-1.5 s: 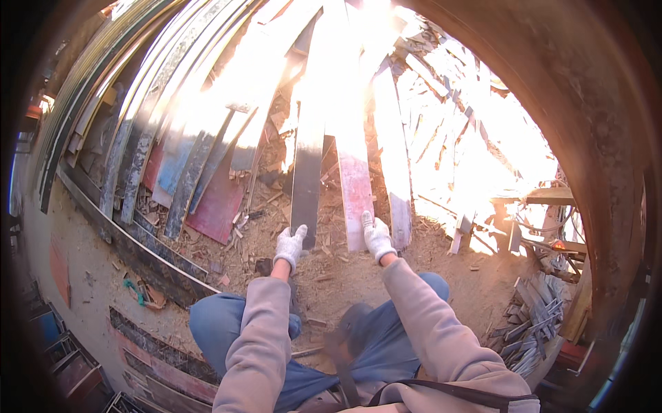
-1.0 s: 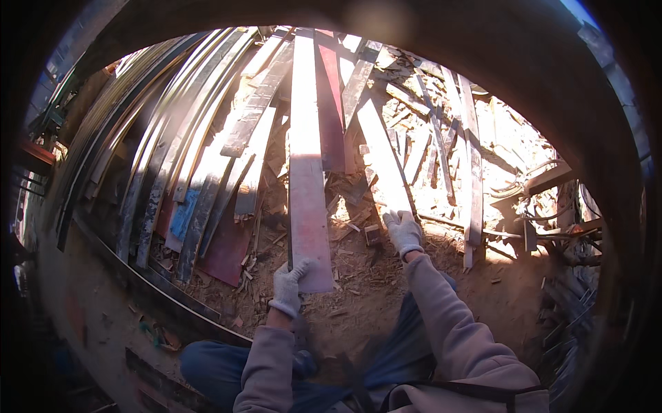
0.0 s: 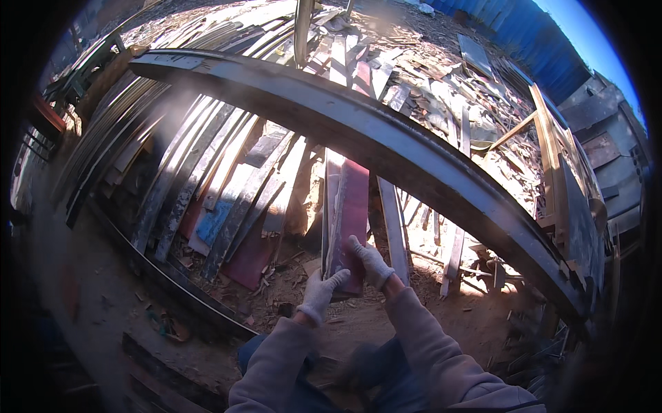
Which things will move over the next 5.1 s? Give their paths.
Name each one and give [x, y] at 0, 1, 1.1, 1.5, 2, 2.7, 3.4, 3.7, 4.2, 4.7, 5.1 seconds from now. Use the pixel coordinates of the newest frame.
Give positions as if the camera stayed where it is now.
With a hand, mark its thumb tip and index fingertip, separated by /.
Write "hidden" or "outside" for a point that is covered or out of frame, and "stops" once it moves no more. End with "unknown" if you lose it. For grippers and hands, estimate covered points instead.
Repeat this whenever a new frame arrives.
faded pink plank: [333, 176] outside outside outside outside outside outside outside hidden hidden hidden
dark red plank: [354, 191] hidden hidden hidden hidden hidden outside hidden hidden hidden hidden
mottled gray plank: [247, 412] [247, 412] [247, 412] [247, 412] outside hidden hidden hidden hidden hidden hidden
right hand: [353, 237]/[347, 240] outside/[368, 376] outside/[341, 389] [270, 402]/[238, 398] outside unknown

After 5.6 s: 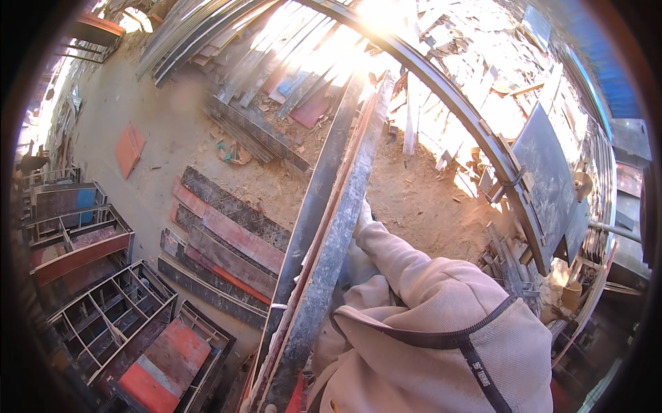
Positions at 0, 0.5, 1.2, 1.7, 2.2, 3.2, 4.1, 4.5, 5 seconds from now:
mottled gray plank: [339, 217] [317, 205] [308, 212] [268, 152] [514, 195] [541, 246] [556, 223] [548, 223] [547, 225]
left hand: [271, 406]/[248, 399] [276, 402]/[251, 396] [294, 385]/[282, 379] [274, 326]/[269, 317] [281, 253]/[282, 246] [409, 144]/[402, 151] [525, 163]/[515, 158] [536, 218]/[548, 194] [534, 218]/[543, 197]
right hand: [358, 188]/[341, 190] [350, 174]/[339, 191] [308, 199]/[296, 215] [261, 230]/[257, 236] [550, 318]/[557, 270] [568, 254]/[563, 248] [558, 245]/[570, 224] [553, 247]/[562, 227] [555, 249]/[563, 228]

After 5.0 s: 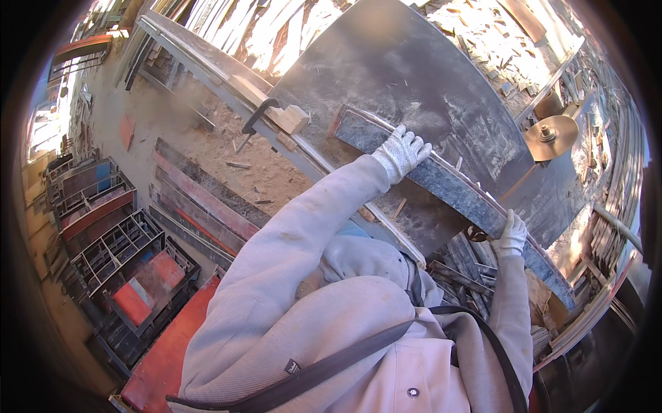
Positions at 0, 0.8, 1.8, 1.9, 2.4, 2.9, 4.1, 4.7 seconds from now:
mottled gray plank: [455, 194] [454, 197] [473, 213] [470, 210] [479, 230] [472, 223] [417, 233] [409, 236]
left hand: [401, 177]/[426, 145] [411, 179]/[433, 153] [419, 177]/[441, 157] [407, 182]/[434, 158] [391, 200]/[422, 168] [394, 193]/[424, 163] [383, 206]/[399, 179] [375, 207]/[393, 181]
right hand: [491, 239]/[511, 208] [495, 242]/[511, 215] [491, 247]/[512, 222] [492, 244]/[514, 216] [527, 254]/[514, 246] [521, 248]/[508, 237] [491, 305]/[489, 292] [484, 293]/[475, 286]

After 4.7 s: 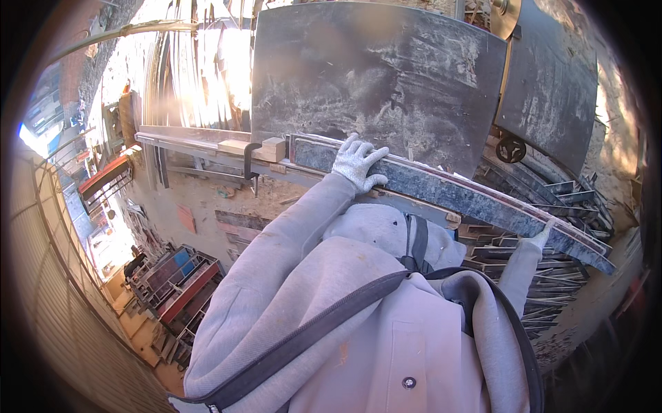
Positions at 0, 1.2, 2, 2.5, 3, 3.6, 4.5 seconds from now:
dark red plank: hidden [435, 173] [437, 178] [456, 186] [462, 187] [461, 178] [459, 172]
mottled gray plank: [440, 193] [431, 191] [432, 196] [445, 201] [453, 203] [453, 196] [450, 188]
left hand: [383, 182]/[386, 150] [374, 181]/[377, 148] [368, 178]/[372, 148] [358, 175]/[363, 148] [355, 173]/[357, 147] [375, 179]/[377, 150] [380, 168]/[378, 148]
right hand: [554, 220]/[544, 214] [546, 209]/[534, 214] [542, 216]/[535, 228] [539, 221]/[526, 231] [547, 221]/[530, 235] [546, 227]/[535, 216] [531, 220]/[538, 236]

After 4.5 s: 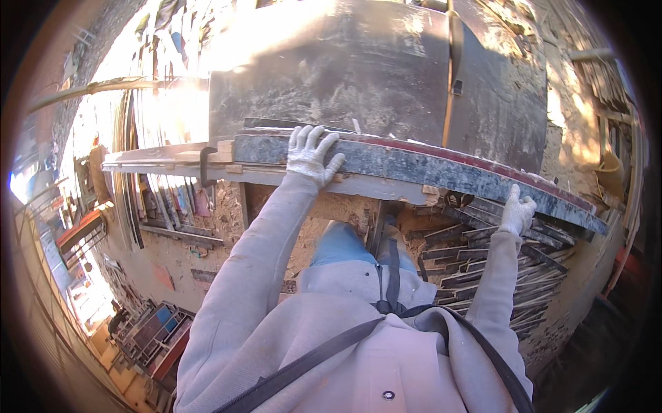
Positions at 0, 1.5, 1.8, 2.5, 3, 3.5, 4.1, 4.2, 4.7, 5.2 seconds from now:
black plank: hidden hidden hidden [437, 128] [423, 114] [427, 106] [356, 140] [341, 134] [390, 95] [434, 65]
faded pink plank: hidden [451, 148] [453, 151] hidden hidden [435, 150] [527, 177] [522, 176] hidden hidden
dark red plank: [424, 148] [444, 157] [445, 158] [438, 154] [418, 153] [432, 159] hidden hidden hidden hidden
mottled gray plank: [419, 167] [434, 174] [435, 173] [433, 171] [415, 170] [432, 176] [520, 197] [511, 196] [427, 176] [425, 170]
left hand: [340, 158]/[335, 134] [335, 154]/[331, 137] [334, 151]/[329, 131] [336, 151]/[329, 132] [336, 155]/[327, 135] [336, 156]/[326, 135] [334, 164]/[322, 150] [334, 160]/[320, 148] [341, 155]/[332, 134] [348, 146]/[336, 126]
right hand: [512, 185]/[524, 202] [485, 208]/[492, 157] [488, 200]/[491, 152] [486, 200]/[495, 160] [451, 146]/[465, 119] [453, 135]/[464, 112] [407, 141]/[398, 132] [397, 141]/[387, 131] [464, 117]/[447, 92] [511, 127]/[515, 86]

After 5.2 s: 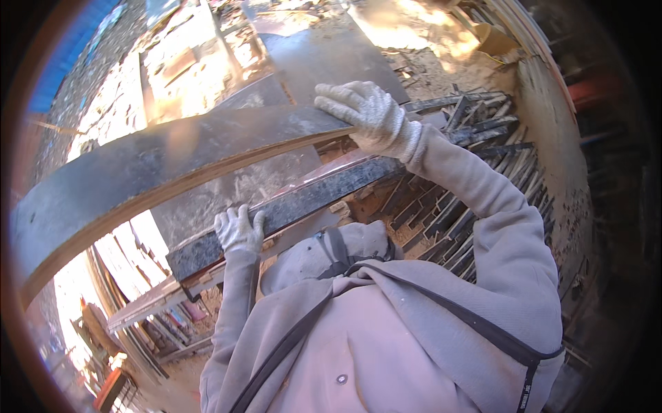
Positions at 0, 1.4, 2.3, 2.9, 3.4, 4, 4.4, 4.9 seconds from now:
black plank: [264, 132] [239, 187] [308, 205] [344, 197] [351, 196] [350, 189] [329, 202] [337, 188]
dark red plank: hidden hidden hidden [342, 177] [351, 174] [348, 164] [325, 180] [328, 171]
mottled gray plank: [326, 190] [294, 205] hidden hidden hidden hidden hidden hidden
left hand: [263, 213]/[247, 205] [183, 247]/[176, 242] [163, 250]/[172, 247] [163, 257]/[168, 257] [174, 272]/[179, 271] [176, 272]/[180, 269] [171, 273]/[175, 270] [239, 220]/[220, 205]
right hand: [344, 124]/[317, 102] [299, 136]/[323, 139] [338, 173]/[350, 171] [403, 160]/[399, 172] [411, 146]/[403, 159] [410, 136]/[407, 153] [414, 140]/[399, 146] [452, 131]/[441, 130]

